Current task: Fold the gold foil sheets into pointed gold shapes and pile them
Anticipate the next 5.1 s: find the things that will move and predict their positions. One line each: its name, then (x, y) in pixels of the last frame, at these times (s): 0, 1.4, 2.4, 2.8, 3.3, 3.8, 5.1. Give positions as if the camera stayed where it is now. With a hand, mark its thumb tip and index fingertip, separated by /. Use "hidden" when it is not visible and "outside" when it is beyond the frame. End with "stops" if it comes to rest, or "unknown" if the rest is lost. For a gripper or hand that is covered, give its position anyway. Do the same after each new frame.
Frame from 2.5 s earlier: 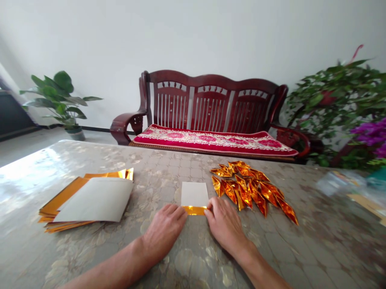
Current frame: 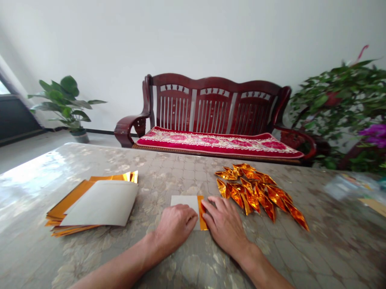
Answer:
gold foil sheet with white back: (192, 206) (196, 243) (201, 209) (201, 200) stops
left hand: (194, 214)/(193, 222) (189, 216)/(187, 212) (187, 215)/(195, 214) (189, 210)/(191, 212) (193, 207)/(190, 213) (190, 204)/(189, 211) (191, 206)/(187, 209)
right hand: (206, 212)/(202, 202) (205, 216)/(202, 217) (217, 216)/(207, 215) (213, 211)/(208, 210) (208, 211)/(208, 215) (207, 208)/(209, 213) (207, 209)/(209, 211)

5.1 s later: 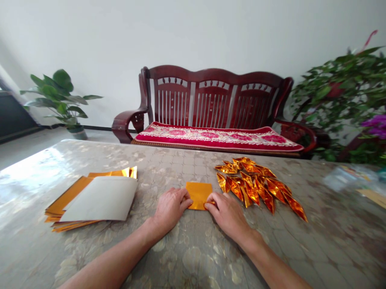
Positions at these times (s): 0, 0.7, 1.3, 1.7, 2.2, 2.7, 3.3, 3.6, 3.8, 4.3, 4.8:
left hand: (190, 200)/(187, 203) (191, 200)/(191, 198) (192, 219)/(197, 215) (183, 220)/(189, 212) (183, 204)/(184, 206) (185, 203)/(183, 197) (183, 197)/(181, 196) (185, 196)/(187, 188) (181, 196)/(190, 187) (188, 206)/(194, 203) (188, 209)/(188, 210)
right hand: (207, 203)/(209, 204) (208, 203)/(209, 201) (204, 212)/(199, 206) (214, 214)/(205, 209) (219, 213)/(212, 215) (216, 210)/(208, 211) (211, 210)/(204, 208) (211, 209)/(201, 200) (211, 206)/(205, 199) (212, 207)/(206, 207) (207, 213)/(206, 213)

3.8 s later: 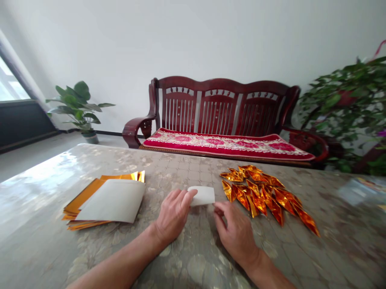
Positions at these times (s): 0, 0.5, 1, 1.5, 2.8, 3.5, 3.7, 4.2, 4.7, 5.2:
gold foil sheet with white back: (202, 196) (205, 207) (203, 208) (204, 208) (203, 209) (204, 209) (205, 209) (203, 209) (205, 209) (202, 212)
left hand: (187, 202)/(196, 193) (194, 213)/(200, 210) (193, 215)/(194, 216) (197, 218)/(195, 221) (195, 211)/(190, 217) (195, 213)/(193, 211) (200, 220)/(200, 222) (192, 234)/(199, 228) (191, 227)/(198, 220) (196, 222)/(196, 202)
right hand: (217, 213)/(211, 205) (218, 215)/(211, 215) (213, 221)/(211, 220) (214, 220)/(213, 225) (214, 214)/(213, 217) (214, 215)/(214, 216) (213, 215)/(214, 215) (214, 223)/(211, 227) (221, 224)/(216, 231) (211, 234)/(203, 240)

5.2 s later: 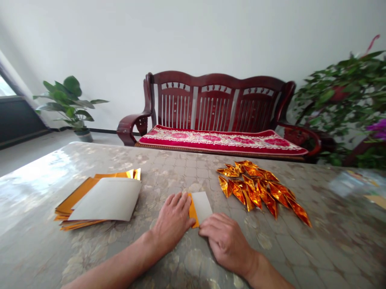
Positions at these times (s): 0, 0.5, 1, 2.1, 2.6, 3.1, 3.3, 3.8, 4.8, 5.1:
gold foil sheet with white back: (198, 208) (196, 206) (197, 205) (199, 210) (203, 213) (206, 214) (207, 218) (204, 217) (204, 219) (206, 220)
left hand: (193, 218)/(193, 198) (192, 224)/(197, 191) (194, 225)/(194, 205) (194, 222)/(195, 214) (198, 230)/(201, 218) (205, 239)/(207, 222) (205, 240)/(208, 223) (203, 231)/(206, 224) (200, 229)/(203, 225) (199, 226)/(203, 222)
right hand: (208, 229)/(200, 235) (205, 220)/(195, 214) (205, 219)/(194, 213) (213, 211)/(206, 208) (214, 212)/(214, 210) (216, 207)/(213, 195) (215, 208)/(207, 200) (209, 212)/(202, 210) (211, 216)/(201, 212) (223, 222)/(211, 217)

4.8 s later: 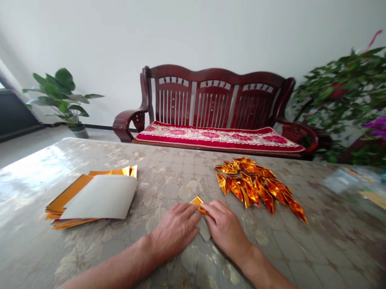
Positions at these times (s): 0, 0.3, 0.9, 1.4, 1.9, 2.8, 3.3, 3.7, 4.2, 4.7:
gold foil sheet with white back: (202, 216) (204, 217) (199, 212) (201, 211) (196, 208) (198, 211) (199, 210) (199, 210) (200, 204) (199, 205)
left hand: (197, 226)/(201, 221) (196, 223)/(200, 219) (200, 221)/(199, 212) (195, 216)/(204, 211) (196, 218)/(189, 218) (193, 218)/(190, 211) (197, 223)/(191, 214) (196, 222)/(190, 216) (194, 211)/(187, 208) (187, 208)/(187, 210)
right hand: (208, 213)/(199, 209) (220, 219)/(209, 214) (208, 224)/(204, 224) (208, 210)/(201, 209) (202, 215)/(201, 213) (204, 212)/(206, 209) (206, 211)/(209, 209) (207, 210)/(205, 203) (207, 210)/(204, 202) (211, 205)/(206, 200)

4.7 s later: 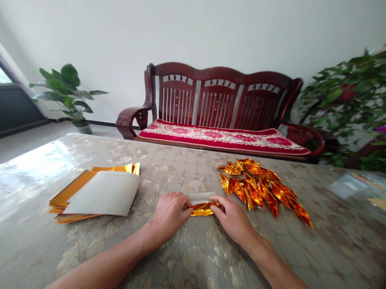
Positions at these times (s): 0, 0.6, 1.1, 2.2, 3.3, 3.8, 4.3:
left hand: (189, 208)/(189, 210) (190, 207)/(186, 210) (190, 208)/(186, 209) (189, 205)/(186, 209) (193, 206)/(197, 203) (196, 223)/(203, 218) (189, 228)/(200, 220)
right hand: (213, 206)/(209, 201) (216, 206)/(213, 195) (216, 204)/(212, 193) (215, 202)/(210, 193) (216, 203)/(215, 197) (215, 202)/(214, 205) (212, 207)/(215, 205)

